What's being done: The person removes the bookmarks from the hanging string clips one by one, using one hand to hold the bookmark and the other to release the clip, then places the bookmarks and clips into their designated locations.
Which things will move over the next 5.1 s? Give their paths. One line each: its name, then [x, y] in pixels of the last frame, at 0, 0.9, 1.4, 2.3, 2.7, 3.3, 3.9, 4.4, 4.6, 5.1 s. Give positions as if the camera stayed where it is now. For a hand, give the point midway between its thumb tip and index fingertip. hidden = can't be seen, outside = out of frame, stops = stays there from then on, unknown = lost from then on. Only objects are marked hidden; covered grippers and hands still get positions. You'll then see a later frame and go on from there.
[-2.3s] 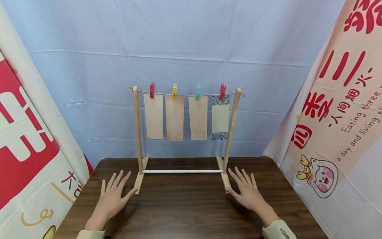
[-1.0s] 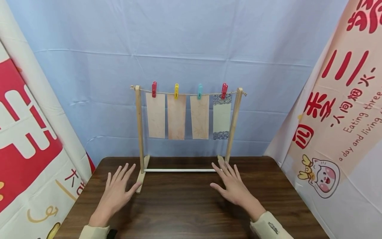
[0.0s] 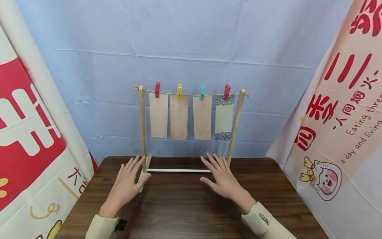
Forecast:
right hand: [206, 169] [193, 162] [188, 156] [178, 141] [177, 133] [174, 122] [167, 105] [162, 94] [162, 90] [164, 86]

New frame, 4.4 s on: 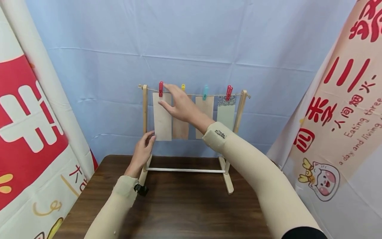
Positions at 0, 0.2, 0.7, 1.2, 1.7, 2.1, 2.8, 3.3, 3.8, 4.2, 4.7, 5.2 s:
cream paper bookmark: [162, 117] [162, 117] [162, 119] [161, 119] [161, 118] [160, 117] [160, 118] [160, 119] [158, 122] [158, 126] [157, 129] [154, 131]
red clothespin: [161, 89] [161, 89] [162, 90] [161, 91] [161, 91] [160, 90] [161, 91] [162, 89] [161, 89] [159, 92] [164, 101] [173, 112]
left hand: [160, 134] [161, 135] [161, 139] [161, 139] [160, 138] [159, 137] [159, 138] [158, 140] [157, 143] [157, 146] [156, 149] [153, 153]
right hand: [166, 93] [166, 89] [167, 85] [166, 86] [164, 87] [164, 86] [165, 87] [166, 85] [165, 87] [164, 93] [169, 103] [177, 111]

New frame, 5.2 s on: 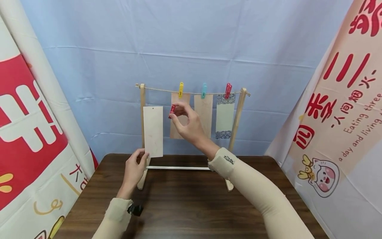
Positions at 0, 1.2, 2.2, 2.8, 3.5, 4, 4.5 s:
cream paper bookmark: [153, 131] [150, 143] [144, 156] [135, 165] [125, 169] [124, 173] [125, 176]
red clothespin: [172, 112] [196, 136] [217, 153] [229, 164] [241, 172] stops
left hand: [153, 152] [148, 162] [141, 177] [133, 185] [123, 189] [120, 190] [119, 191]
right hand: [176, 111] [199, 135] [221, 153] [233, 163] [245, 172] [248, 174] [246, 175]

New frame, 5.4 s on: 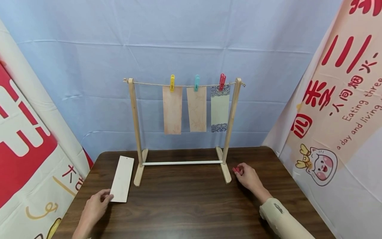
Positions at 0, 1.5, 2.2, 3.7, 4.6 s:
left hand: [117, 192] [115, 195] [114, 195] [126, 185] [135, 178]
right hand: [241, 169] [240, 171] [240, 170] [232, 162] [223, 155]

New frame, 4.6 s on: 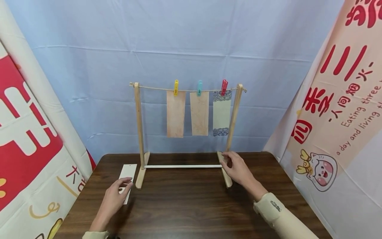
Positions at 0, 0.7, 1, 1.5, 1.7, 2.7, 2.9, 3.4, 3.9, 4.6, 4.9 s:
left hand: [137, 180] [150, 175] [158, 172] [161, 167] [163, 165] [167, 154] [167, 152] [169, 146] [170, 141] [174, 136] [174, 136]
right hand: [225, 158] [220, 152] [216, 149] [212, 144] [209, 142] [199, 128] [197, 124] [192, 119] [190, 111] [184, 99] [181, 93]

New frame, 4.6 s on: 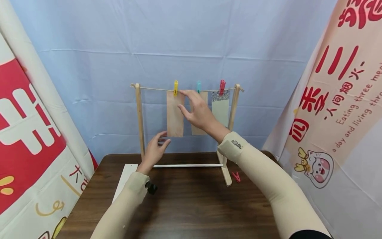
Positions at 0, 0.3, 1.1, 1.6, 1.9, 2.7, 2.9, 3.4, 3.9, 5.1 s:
pinkish tan paper bookmark: [175, 114] [175, 114] [176, 117] [175, 119] [175, 120] [175, 120] [174, 120] [174, 120] [175, 121] [171, 127]
yellow clothespin: [176, 87] [176, 87] [176, 87] [176, 92] [176, 92] [176, 93] [176, 94] [176, 94] [178, 89] [179, 94]
left hand: [174, 135] [174, 135] [175, 137] [175, 139] [174, 140] [174, 141] [173, 141] [173, 141] [174, 142] [171, 148]
right hand: [183, 99] [181, 93] [180, 85] [181, 86] [180, 87] [180, 90] [180, 91] [180, 89] [182, 86] [183, 94]

